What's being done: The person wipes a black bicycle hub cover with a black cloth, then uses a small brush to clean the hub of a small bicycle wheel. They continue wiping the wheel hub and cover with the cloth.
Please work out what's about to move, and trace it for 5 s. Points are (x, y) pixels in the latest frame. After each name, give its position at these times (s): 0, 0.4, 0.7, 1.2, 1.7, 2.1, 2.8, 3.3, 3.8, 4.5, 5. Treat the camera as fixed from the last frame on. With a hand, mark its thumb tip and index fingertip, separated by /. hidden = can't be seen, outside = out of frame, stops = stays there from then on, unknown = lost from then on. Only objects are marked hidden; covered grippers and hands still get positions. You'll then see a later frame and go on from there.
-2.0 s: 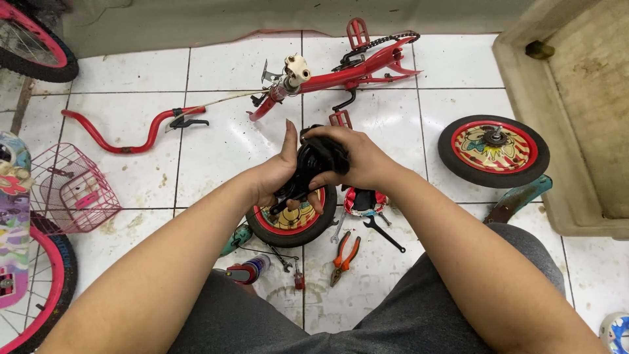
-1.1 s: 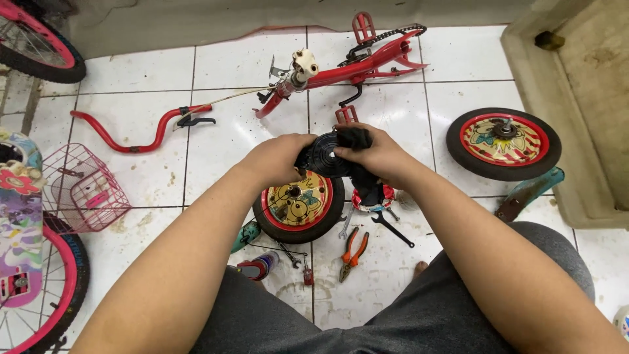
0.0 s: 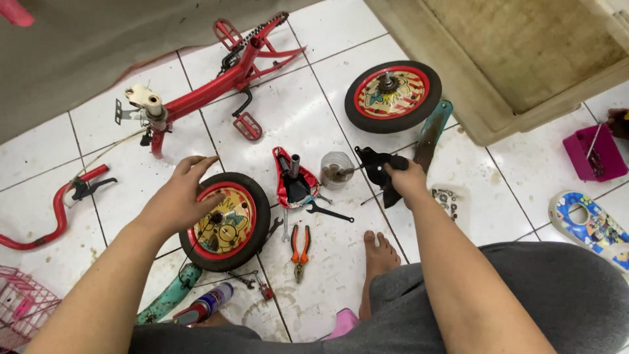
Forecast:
black cloth: (394, 182) (385, 187) (385, 192) (368, 207) (344, 202) stops
small wooden-handled brush: (346, 172) (346, 172) (346, 172) (346, 172) (346, 172) (350, 167) (350, 154) (355, 155) (355, 156) (349, 150) (353, 151)
left hand: (220, 197)/(215, 157) (216, 204)/(212, 167) (217, 198)/(211, 162) (219, 203)/(214, 172) (226, 208)/(223, 181) (226, 209)/(223, 182) (228, 211)/(225, 186) stops
right hand: (384, 164)/(391, 165) (381, 175)/(390, 176) (388, 180)/(392, 180) (353, 204)/(366, 190) (343, 166)/(358, 148) (350, 165)/(354, 161) (346, 147)/(350, 141) (367, 136)/(369, 141) (370, 137)/(372, 141) (345, 142)/(349, 142) (349, 138)/(353, 142)

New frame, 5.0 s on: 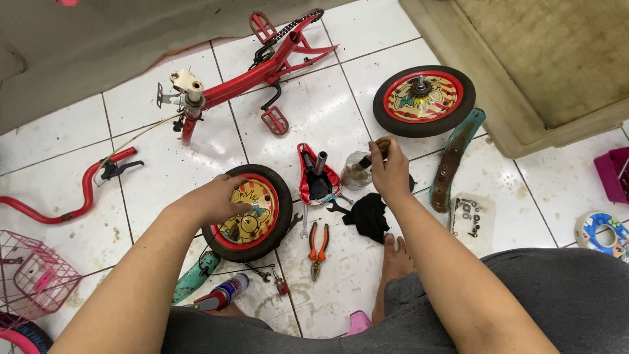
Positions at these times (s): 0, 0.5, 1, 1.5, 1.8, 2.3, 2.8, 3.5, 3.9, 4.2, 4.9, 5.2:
small wooden-handled brush: (374, 154) (380, 153) (343, 147) (279, 184) (282, 190) (284, 176) (283, 170) (276, 179) (274, 171) (266, 170) (245, 187) (245, 183)
left hand: (246, 208)/(243, 183) (247, 207)/(243, 182) (235, 211)/(228, 188) (207, 215)/(194, 193) (199, 217)/(188, 197) stops
right hand: (373, 142)/(375, 146) (388, 133)/(387, 136) (368, 116)/(358, 125) (267, 167)/(275, 181) (273, 172)/(278, 185) (272, 160)/(279, 170) (273, 158)/(278, 164) (262, 168)/(268, 169) (264, 165)/(268, 164) (258, 167)/(260, 164) (236, 191)/(233, 185) (237, 182)/(232, 177)

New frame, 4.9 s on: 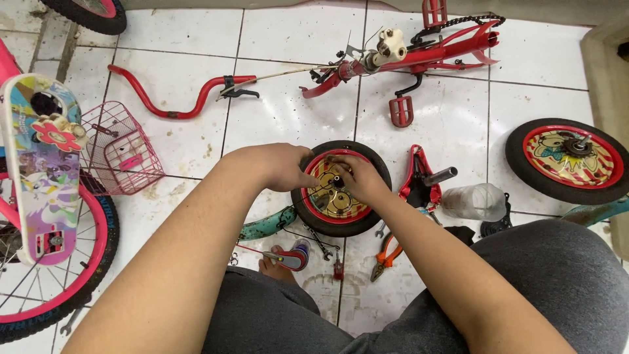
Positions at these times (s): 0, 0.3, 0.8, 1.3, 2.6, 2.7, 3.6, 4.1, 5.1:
small wooden-handled brush: (340, 165) (342, 161) (323, 176) (325, 172) (318, 183) (317, 182) (348, 157) (371, 164) (327, 194)
left hand: (315, 184)/(305, 159) (316, 182)/(305, 159) (313, 184)/(303, 159) (311, 182)/(300, 157) (304, 177)/(293, 153) stops
right hand: (336, 167)/(332, 159) (341, 158)/(335, 151) (325, 179)/(318, 171) (330, 176)/(324, 167) (323, 176)/(319, 176) (322, 175)/(320, 173) (349, 153)/(347, 150) (366, 156)/(369, 164) (332, 190)/(328, 187)

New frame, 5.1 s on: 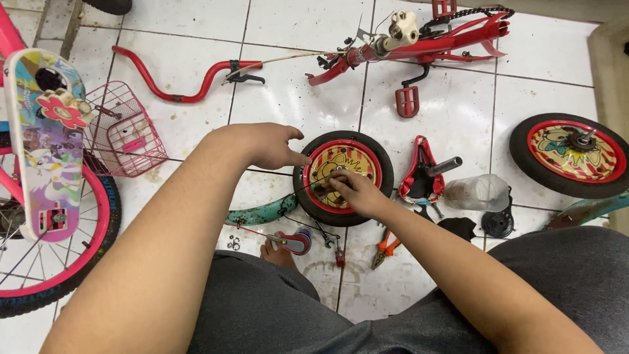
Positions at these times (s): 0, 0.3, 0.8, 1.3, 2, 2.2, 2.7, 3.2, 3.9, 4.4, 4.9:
small wooden-handled brush: (329, 184) (326, 187) (323, 199) (324, 205) (340, 195) (350, 189) (365, 173) (366, 167) (372, 170) (360, 177) (370, 166)
right hand: (334, 180)/(330, 177) (329, 185)/(325, 182) (325, 211)/(313, 206) (323, 214)/(318, 212) (337, 191)/(335, 195) (346, 181)/(344, 187) (364, 160)/(364, 165) (368, 158)/(366, 156) (377, 157)/(374, 159) (357, 180)/(350, 173) (381, 149)/(377, 151)

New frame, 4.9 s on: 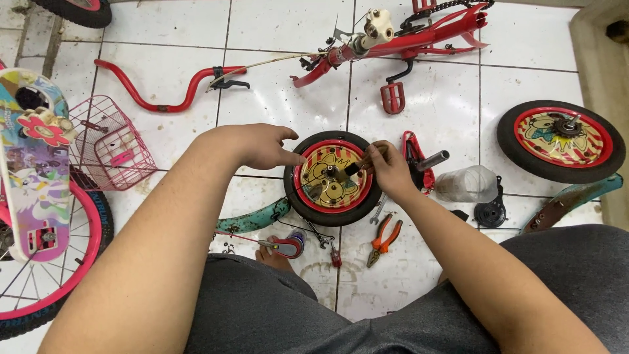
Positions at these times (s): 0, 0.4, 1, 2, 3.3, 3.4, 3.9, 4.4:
small wooden-handled brush: (362, 163) (358, 163) (371, 155) (366, 161) stops
right hand: (371, 145)/(367, 148) (353, 162)/(353, 157) (367, 148)/(366, 146) (359, 152)/(360, 153) (361, 154)/(360, 152) (358, 160)/(358, 157) (360, 157)/(358, 152) (362, 153)/(362, 152)

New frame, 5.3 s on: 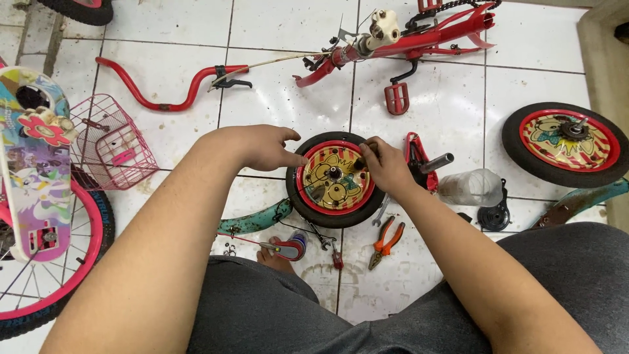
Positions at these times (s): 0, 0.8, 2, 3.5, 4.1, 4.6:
small wooden-handled brush: (365, 157) (348, 145) (347, 144) (338, 181) (333, 189) (324, 187)
right hand: (364, 145)/(362, 149) (348, 142)/(344, 140) (347, 143)/(344, 140) (336, 178)/(335, 179) (330, 189)/(329, 188) (329, 191)/(327, 189)

